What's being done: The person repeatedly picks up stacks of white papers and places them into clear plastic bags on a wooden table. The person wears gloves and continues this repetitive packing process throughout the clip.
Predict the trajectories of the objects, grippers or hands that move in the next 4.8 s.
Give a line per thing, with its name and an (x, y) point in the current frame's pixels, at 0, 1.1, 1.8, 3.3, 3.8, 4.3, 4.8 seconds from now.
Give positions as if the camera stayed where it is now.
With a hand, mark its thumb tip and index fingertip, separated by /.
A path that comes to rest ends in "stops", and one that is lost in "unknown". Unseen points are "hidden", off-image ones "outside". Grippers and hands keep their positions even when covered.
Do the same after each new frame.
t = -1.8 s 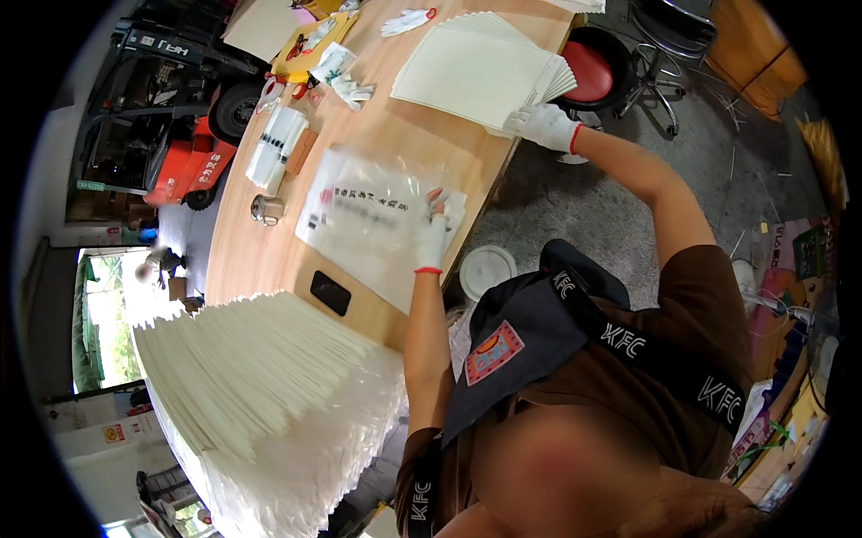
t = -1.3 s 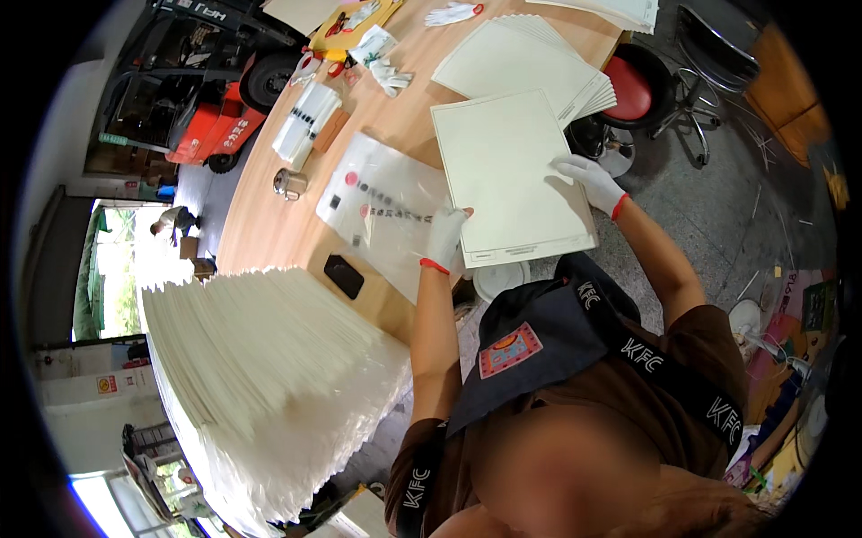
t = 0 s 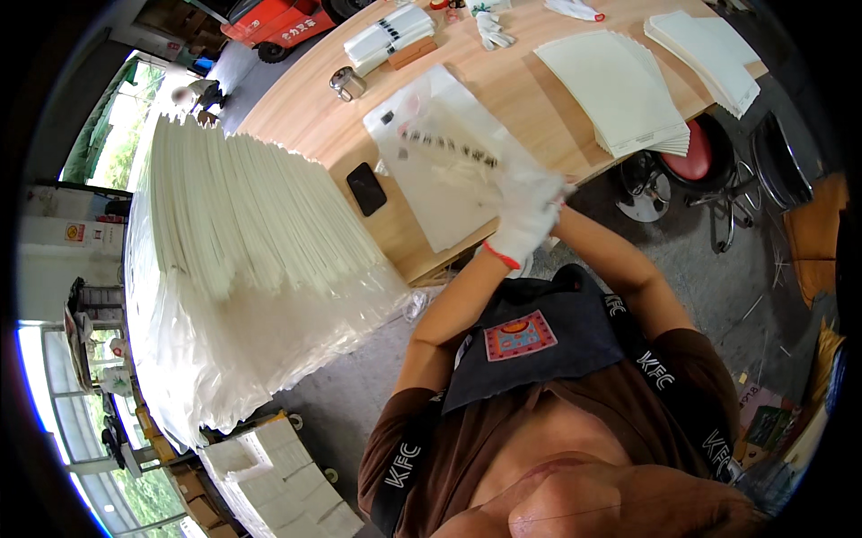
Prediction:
clear printed plastic bag: (455, 151) (481, 190) (328, 170) hidden hidden hidden hidden
stack of white papers: (488, 172) (473, 174) (295, 171) hidden hidden hidden hidden
clear printed plastic bag: hidden (417, 117) (417, 117) (451, 148) (469, 141) (445, 157) (459, 176)
stack of white papers: (606, 91) (606, 91) (606, 91) (606, 91) (606, 91) (615, 83) (600, 161)
left hand: (550, 193)/(564, 181) (464, 314)/(461, 318) (308, 297)/(295, 287) (468, 167)/(468, 168) (531, 172)/(537, 161) (494, 177)/(495, 172) (552, 182)/(551, 170)
right hand: (497, 203)/(498, 178) (589, 278)/(593, 278) (462, 174)/(438, 172) (479, 166)/(476, 179) (490, 183)/(489, 176) (619, 157)/(616, 143) (573, 223)/(573, 200)

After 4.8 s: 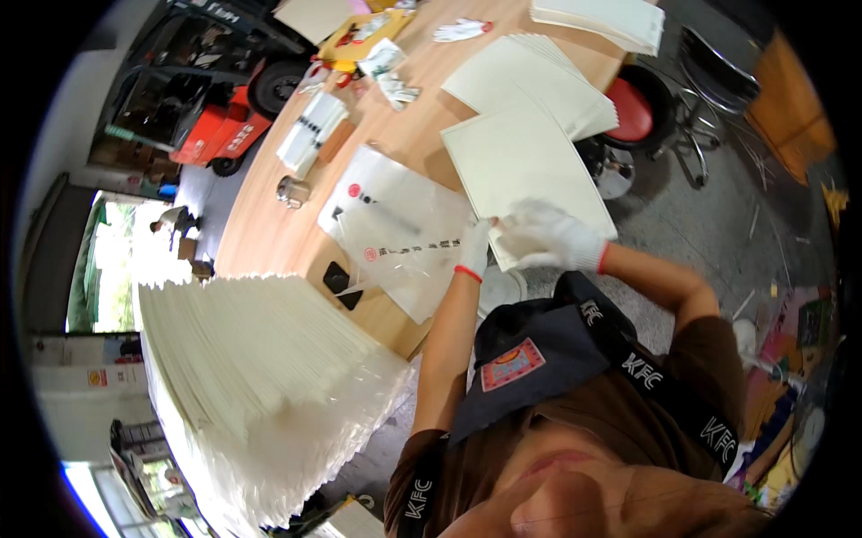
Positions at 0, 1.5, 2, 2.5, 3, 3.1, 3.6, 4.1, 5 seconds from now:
clear printed plastic bag: (411, 249) (387, 248) (428, 245) (438, 263) (442, 256) (396, 265) (131, 424) hidden hidden
stack of white papers: (525, 182) (433, 251) (445, 281) (427, 267) (428, 253) (377, 273) (122, 431) hidden hidden
clear printed plastic bag: hidden hidden hidden (353, 218) (353, 218) (353, 218) (353, 218) (353, 218) (402, 230)
left hand: (496, 217)/(491, 204) (476, 246)/(481, 234) (435, 316)/(432, 315) (456, 349)/(449, 349) (442, 329)/(444, 328) (419, 324)/(415, 321) outside (430, 380)/(414, 372) (364, 223)/(361, 212)
right hand: (523, 253)/(515, 232) (462, 249)/(457, 244) (514, 238)/(516, 233) (547, 280)/(557, 276) (516, 264)/(509, 260) (482, 274)/(466, 278) (152, 395)/(186, 389) (408, 325)/(426, 333) (460, 232)/(465, 222)

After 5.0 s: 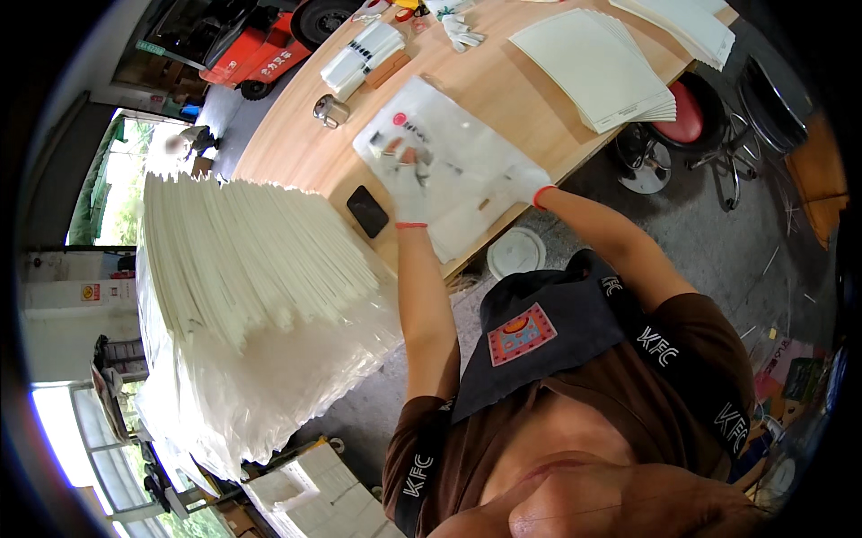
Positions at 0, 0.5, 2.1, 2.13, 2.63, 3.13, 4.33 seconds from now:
clear printed plastic bag: (447, 164) (447, 172) (419, 190) (418, 193) (392, 200) (415, 204) (465, 204)
stack of white papers: (582, 67) (582, 67) (502, 182) (500, 187) (529, 191) (483, 197) (483, 233)
left hand: (409, 150)/(407, 139) (535, 203)/(544, 186) (393, 167)/(391, 136) (398, 169)/(397, 139) (407, 200)/(393, 182) (498, 231)/(508, 209) (462, 295)/(460, 301)
right hand: (500, 182)/(505, 174) (471, 192)/(464, 183) (585, 200)/(590, 192) (579, 199)/(582, 190) (579, 207)/(583, 197) (535, 204)/(529, 194) (566, 238)/(575, 234)

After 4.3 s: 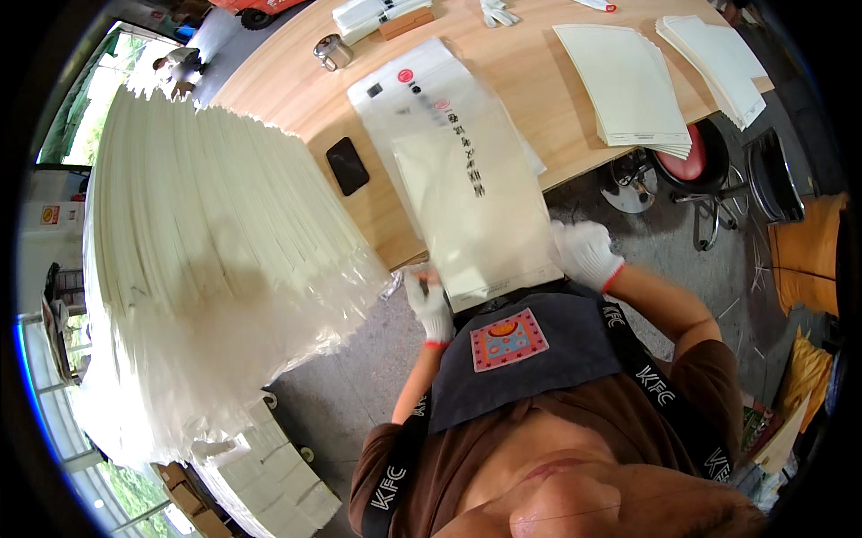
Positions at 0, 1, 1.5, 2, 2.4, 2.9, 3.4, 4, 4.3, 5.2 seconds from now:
clear printed plastic bag: (469, 182) (447, 166) (41, 293) hidden hidden hidden hidden hidden hidden hidden
stack of white papers: (478, 215) (444, 157) hidden hidden hidden hidden hidden hidden hidden hidden
clear printed plastic bag: (483, 116) (483, 116) (483, 116) (483, 116) (511, 145) (532, 148) (830, 233) (677, 123) (604, 112) (553, 128)
stack of white papers: (614, 85) (614, 85) (614, 85) (614, 85) (614, 85) (614, 85) (614, 85) (628, 79) (622, 136) (529, 162)
left hand: (434, 272)/(430, 278) (448, 227)/(439, 225) unknown
right hand: (556, 242)/(565, 240) (518, 210)/(499, 207) (78, 213)/(125, 216) (423, 267)/(437, 279) (525, 251)/(525, 262) (476, 154)/(484, 162) (480, 178)/(481, 172) (612, 142)/(614, 137) (569, 195)/(578, 191) (576, 200)/(584, 193)

